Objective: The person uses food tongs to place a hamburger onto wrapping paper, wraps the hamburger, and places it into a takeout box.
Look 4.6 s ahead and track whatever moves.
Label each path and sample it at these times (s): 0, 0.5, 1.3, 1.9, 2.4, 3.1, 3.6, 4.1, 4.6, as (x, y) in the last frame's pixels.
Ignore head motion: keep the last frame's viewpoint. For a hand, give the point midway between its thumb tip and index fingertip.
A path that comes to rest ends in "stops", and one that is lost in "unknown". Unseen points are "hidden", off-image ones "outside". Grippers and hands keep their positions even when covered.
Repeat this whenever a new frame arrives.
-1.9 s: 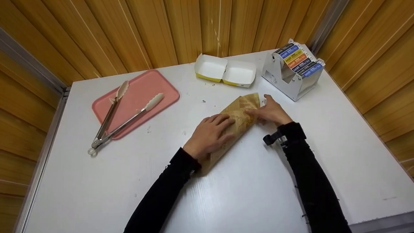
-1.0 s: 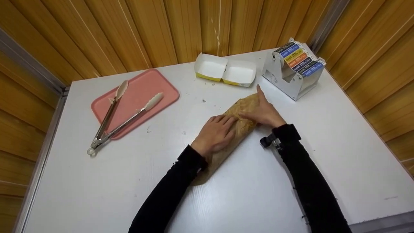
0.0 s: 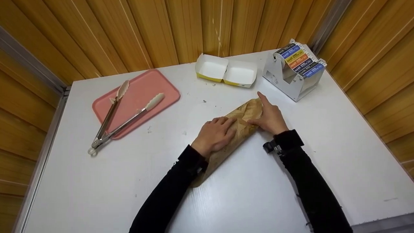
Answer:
hamburger in brown wrapping paper: (234, 131) (233, 131) (234, 133) (228, 138) (224, 141) (212, 145) (205, 145) (209, 141) (216, 137)
left hand: (239, 125) (238, 125) (238, 125) (234, 122) (231, 120) (223, 125) (215, 133) (213, 133) (219, 136)
right hand: (256, 108) (260, 108) (251, 120) (240, 126) (235, 137) (225, 146) (221, 147) (225, 142) (229, 132)

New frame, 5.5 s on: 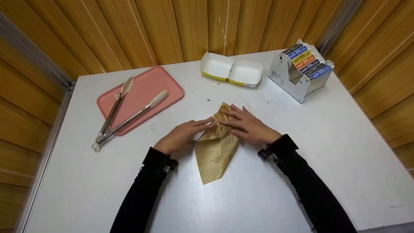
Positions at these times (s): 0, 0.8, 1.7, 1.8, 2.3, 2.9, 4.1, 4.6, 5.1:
hamburger in brown wrapping paper: (219, 136) (228, 132) (229, 124) (229, 124) (230, 124) (232, 122) (236, 122) (239, 124) (236, 121)
left hand: (209, 134) (221, 131) (222, 124) (223, 124) (224, 124) (225, 122) (230, 114) (239, 115) (247, 121)
right hand: (229, 128) (234, 136) (232, 131) (232, 131) (235, 126) (242, 128) (248, 110) (248, 110) (249, 106)

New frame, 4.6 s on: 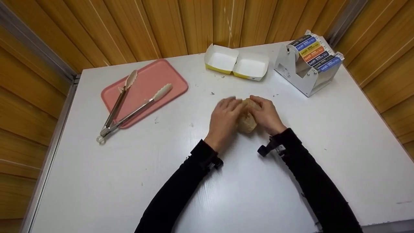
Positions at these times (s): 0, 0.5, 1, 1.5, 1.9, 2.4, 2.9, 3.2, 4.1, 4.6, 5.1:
blue label sticker: (330, 64) (330, 64) (330, 64) (330, 64) (330, 64) (330, 64) (330, 64) (330, 64) (330, 64) (334, 62) (337, 59)
left hand: (244, 108) (252, 115) (254, 119) (253, 119) (251, 121) (252, 123) (254, 123) (254, 124) (256, 130) stops
right hand: (253, 104) (254, 99) (256, 104) (248, 111) (247, 116) stops

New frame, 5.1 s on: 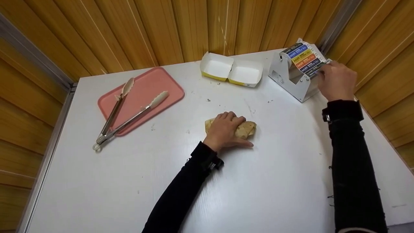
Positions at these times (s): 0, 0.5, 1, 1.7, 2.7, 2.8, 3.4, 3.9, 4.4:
blue label sticker: (327, 66) (330, 64) (358, 51) (252, 100) (237, 118) (237, 117) (236, 121) stops
left hand: (252, 136) (252, 136) (252, 135) (244, 124) (242, 125) (242, 125) (244, 128) stops
right hand: (323, 72) (346, 60) (377, 48) (259, 106) (241, 127) (240, 125) (239, 123) (238, 128) (238, 130)

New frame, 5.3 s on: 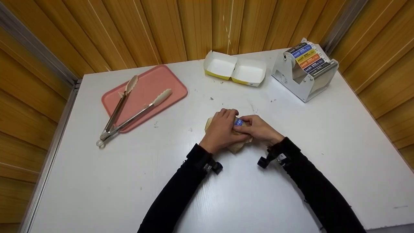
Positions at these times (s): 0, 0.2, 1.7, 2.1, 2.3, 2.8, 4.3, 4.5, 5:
hamburger in brown wrapping paper: (234, 133) (231, 133) (226, 121) stops
white and yellow takeout box: (235, 70) (235, 70) (235, 70) (235, 70) (235, 70) (235, 70) (238, 73) (245, 73) (250, 77)
blue label sticker: (239, 122) (237, 121) (225, 110) stops
left hand: (247, 129) (246, 127) (228, 114) (227, 120) (227, 125) stops
right hand: (236, 129) (235, 128) (233, 120) (232, 121) (231, 121) (240, 104) (256, 98) (250, 100) (255, 105)

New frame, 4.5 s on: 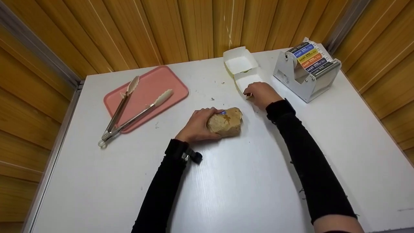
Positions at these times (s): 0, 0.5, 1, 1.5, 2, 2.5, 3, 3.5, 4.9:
hamburger in brown wrapping paper: (225, 123) (225, 123) (222, 116) (219, 111) (219, 110) (218, 109) (216, 109) (224, 114) (235, 126)
white and yellow takeout box: (246, 73) (251, 77) (244, 83) (232, 91) (228, 93) (217, 102) (231, 120) (235, 125) (231, 110)
blue label sticker: (223, 113) (223, 112) (220, 107) (218, 102) (216, 100) (216, 99) (214, 99) (222, 103) (234, 115)
left hand: (225, 127) (226, 127) (223, 122) (220, 118) (219, 117) (218, 116) (217, 116) (225, 119) (236, 132)
right hand: (251, 100) (256, 105) (251, 113) (242, 124) (244, 126) (242, 118) (252, 103) (247, 115) (251, 114)

